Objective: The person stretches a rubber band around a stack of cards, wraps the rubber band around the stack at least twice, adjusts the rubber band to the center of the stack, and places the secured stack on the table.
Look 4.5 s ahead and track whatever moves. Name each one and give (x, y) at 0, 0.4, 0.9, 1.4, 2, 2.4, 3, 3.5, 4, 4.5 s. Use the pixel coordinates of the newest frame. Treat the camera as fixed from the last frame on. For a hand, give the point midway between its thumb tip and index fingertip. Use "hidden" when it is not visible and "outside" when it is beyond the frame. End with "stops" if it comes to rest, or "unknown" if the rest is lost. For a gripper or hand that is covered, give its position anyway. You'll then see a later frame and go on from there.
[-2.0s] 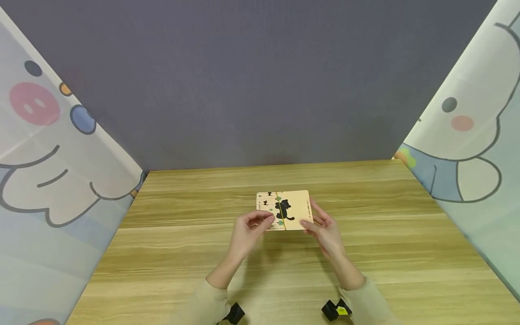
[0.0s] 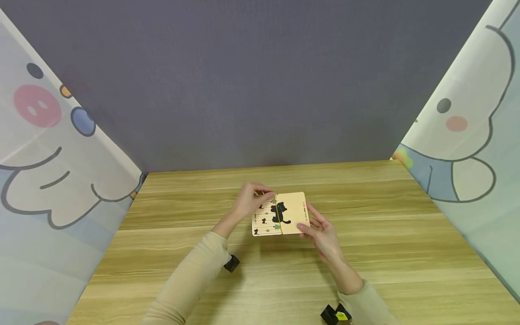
stack of cream cards with black cat picture: (281, 214) (282, 214) (281, 213) (284, 211) (287, 207) (288, 205) (284, 204) (282, 203) (281, 200) (279, 199)
yellow rubber band: (278, 215) (279, 214) (280, 214) (283, 211) (285, 207) (287, 205) (284, 204) (282, 203) (281, 200) (278, 199)
left hand: (275, 197) (276, 199) (277, 197) (267, 190) (261, 202) (261, 207) (261, 208) (261, 208) (262, 205) (261, 204)
right hand: (305, 217) (305, 217) (304, 217) (308, 215) (311, 212) (313, 210) (307, 207) (302, 206) (301, 203) (298, 202)

